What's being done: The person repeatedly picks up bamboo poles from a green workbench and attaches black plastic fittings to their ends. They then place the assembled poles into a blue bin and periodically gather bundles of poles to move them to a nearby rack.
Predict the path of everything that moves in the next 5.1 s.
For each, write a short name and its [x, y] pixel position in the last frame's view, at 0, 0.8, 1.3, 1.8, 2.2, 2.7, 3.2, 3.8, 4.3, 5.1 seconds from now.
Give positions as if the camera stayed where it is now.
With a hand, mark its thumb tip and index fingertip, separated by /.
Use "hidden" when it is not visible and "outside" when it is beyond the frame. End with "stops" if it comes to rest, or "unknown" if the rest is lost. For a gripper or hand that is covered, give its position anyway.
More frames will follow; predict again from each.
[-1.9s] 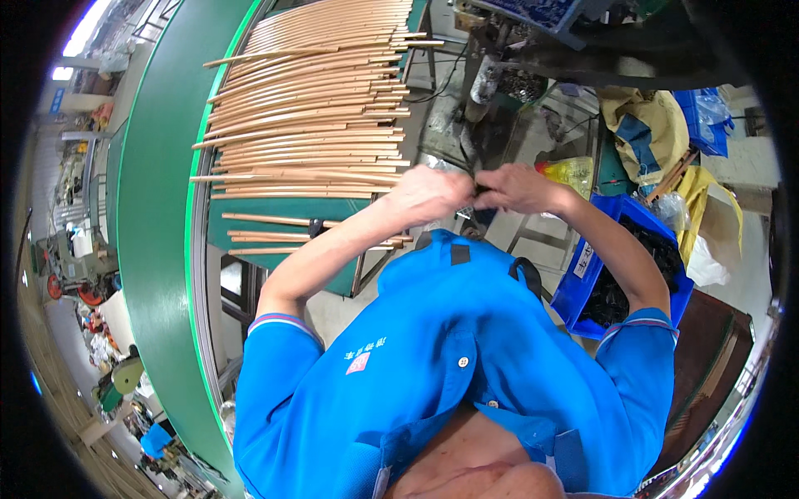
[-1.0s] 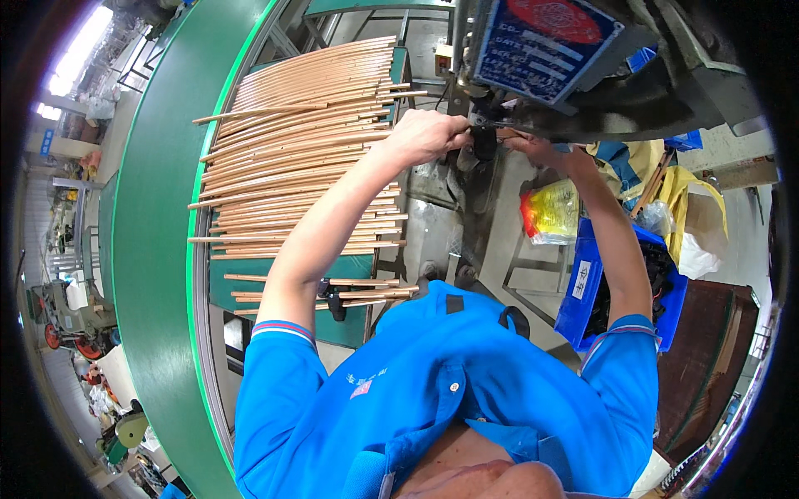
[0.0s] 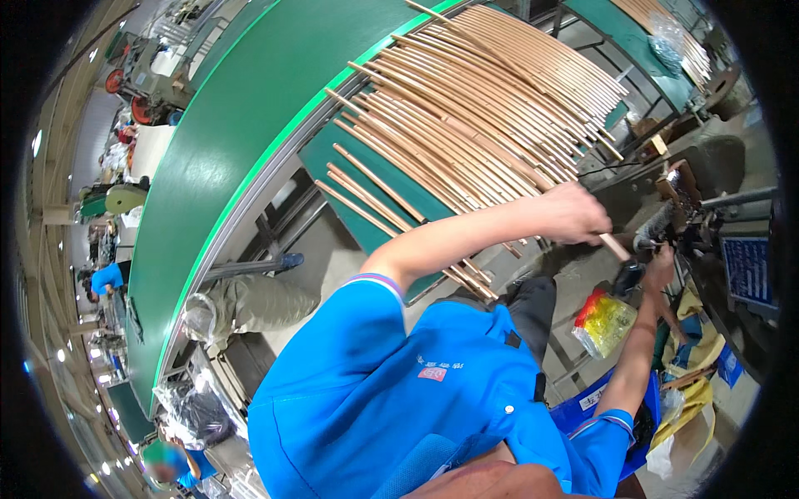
curved tan pole: [568, 206] [407, 233] hidden hidden hidden hidden hidden hidden hidden hidden
black plastic fitting: [630, 274] [421, 235] hidden hidden hidden hidden hidden hidden hidden hidden
curved tan pole: hidden [420, 185] [424, 178] [504, 272] [531, 292] [552, 287] [546, 284] [537, 264] [553, 252] [610, 181]
black plastic fitting: hidden hidden hidden hidden hidden hidden [640, 376] [618, 345] [600, 310] [651, 240]
left hand: [587, 240]/[586, 229] [401, 149]/[408, 137] [428, 174]/[446, 171] [514, 291]/[511, 279] [541, 304]/[543, 294] [562, 306]/[570, 296] [558, 302]/[562, 292] [558, 292]/[559, 280] [587, 293]/[593, 284] [643, 233]/[651, 220]
right hand: [655, 245]/[659, 238] [662, 253]/[667, 245] [664, 256]/[660, 245] [654, 221]/[652, 223] [637, 388]/[637, 388] [632, 372]/[629, 374] [638, 379]/[645, 372] [623, 334]/[616, 332] [595, 308]/[590, 300] [661, 269]/[668, 256]

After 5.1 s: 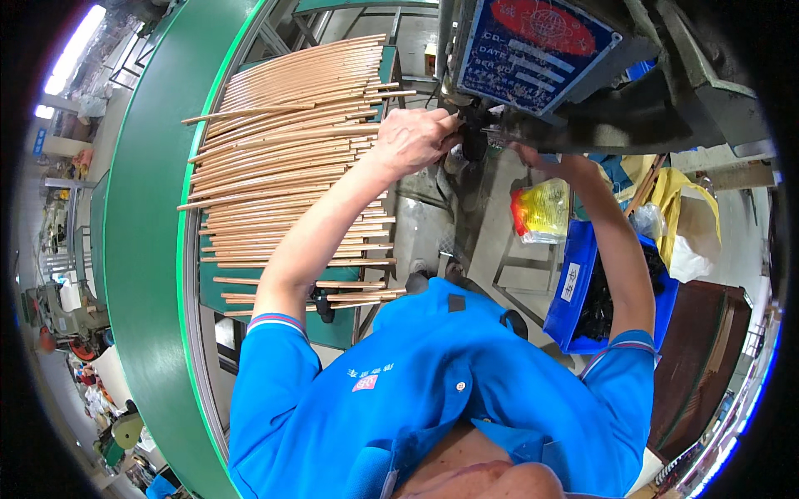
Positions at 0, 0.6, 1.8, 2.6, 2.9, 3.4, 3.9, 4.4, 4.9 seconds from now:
curved tan pole: [402, 127] [392, 137] [309, 301] [309, 299] [309, 299] hidden hidden hidden hidden
black plastic fitting: [473, 137] [473, 146] [320, 308] [316, 307] [316, 307] [316, 307] hidden hidden hidden
curved tan pole: hidden hidden [299, 257] [299, 257] [299, 257] [292, 246] [396, 244] [436, 259] [447, 256]
left hand: [455, 141]/[454, 124] [399, 144]/[410, 131] [295, 305]/[298, 298] [291, 266]/[292, 257] [292, 259]/[289, 254] [281, 251]/[284, 238] [397, 251]/[407, 235] [438, 264]/[442, 253] [448, 264]/[456, 246]
right hand: [511, 147]/[508, 131] [534, 169]/[537, 157] [517, 126]/[518, 116] [519, 125]/[522, 114] [497, 129]/[489, 127] [489, 127]/[482, 126] [608, 250]/[607, 249] [614, 261]/[622, 267] [616, 265]/[631, 261]

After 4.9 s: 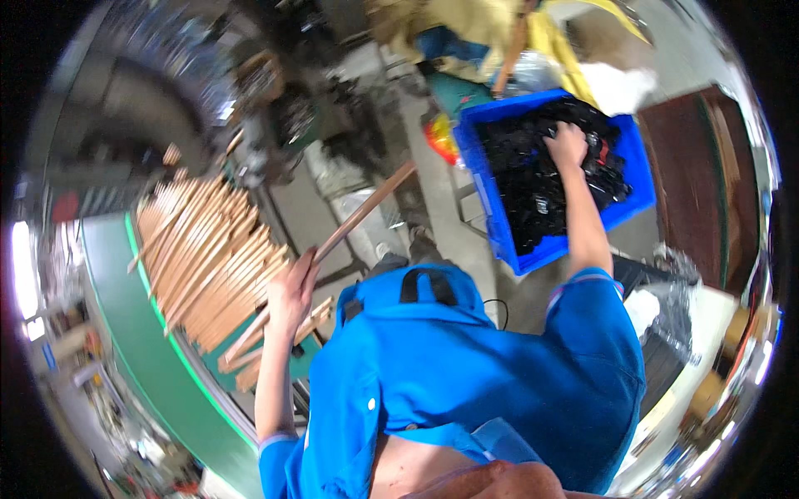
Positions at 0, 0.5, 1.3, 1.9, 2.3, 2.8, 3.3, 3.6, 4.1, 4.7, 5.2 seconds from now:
curved tan pole: [312, 262] [291, 259] [270, 271] [261, 265] [208, 201] [219, 185] [217, 201] [215, 206] [235, 267] [272, 334] [272, 334]
black plastic fitting: hidden [559, 114] [400, 170] [317, 233] [258, 161] [278, 149] [268, 156] [261, 154] [275, 222] [286, 322] [287, 325]
left hand: [315, 269]/[313, 249] [299, 261]/[291, 253] [278, 274]/[268, 266] [295, 246]/[284, 236] [236, 184]/[227, 170] [249, 170]/[244, 154] [229, 205]/[220, 181] [240, 184]/[234, 185] [245, 259]/[241, 250] [257, 330]/[254, 321] [243, 326]/[242, 318]
right hand: [547, 141]/[561, 127] [542, 119]/[556, 115] [372, 178]/[374, 177] [296, 252]/[298, 232] [289, 147]/[259, 133] [291, 143]/[280, 133] [335, 134]/[328, 116] [318, 101]/[330, 95] [332, 86]/[337, 80] [332, 87]/[334, 79] [277, 126]/[272, 125]

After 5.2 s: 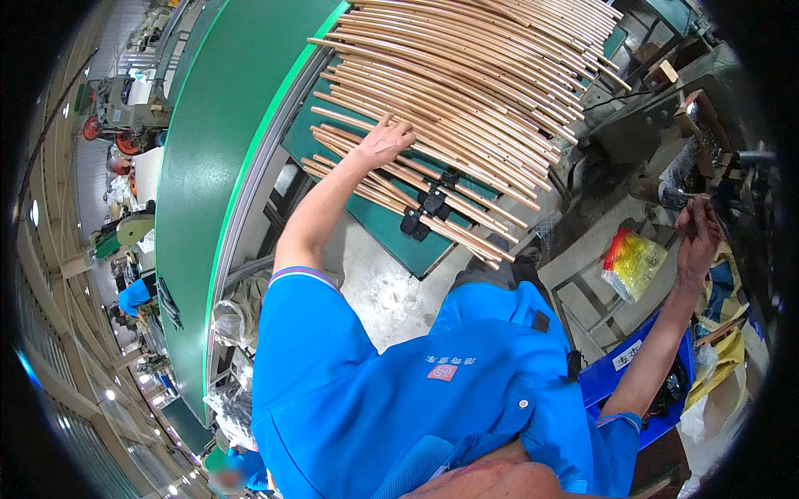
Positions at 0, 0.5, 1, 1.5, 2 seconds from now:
curved tan pole: [424, 148] [496, 206] [596, 289] [608, 279] [592, 259]
left hand: [400, 146]/[408, 140] [463, 200]/[494, 192] [592, 293]/[595, 282] [608, 291]/[610, 279] [594, 274]/[595, 260]
right hand: [697, 205]/[697, 195] [643, 197]/[642, 188] [664, 347]/[666, 342] [669, 359]/[674, 353] [671, 341]/[676, 329]

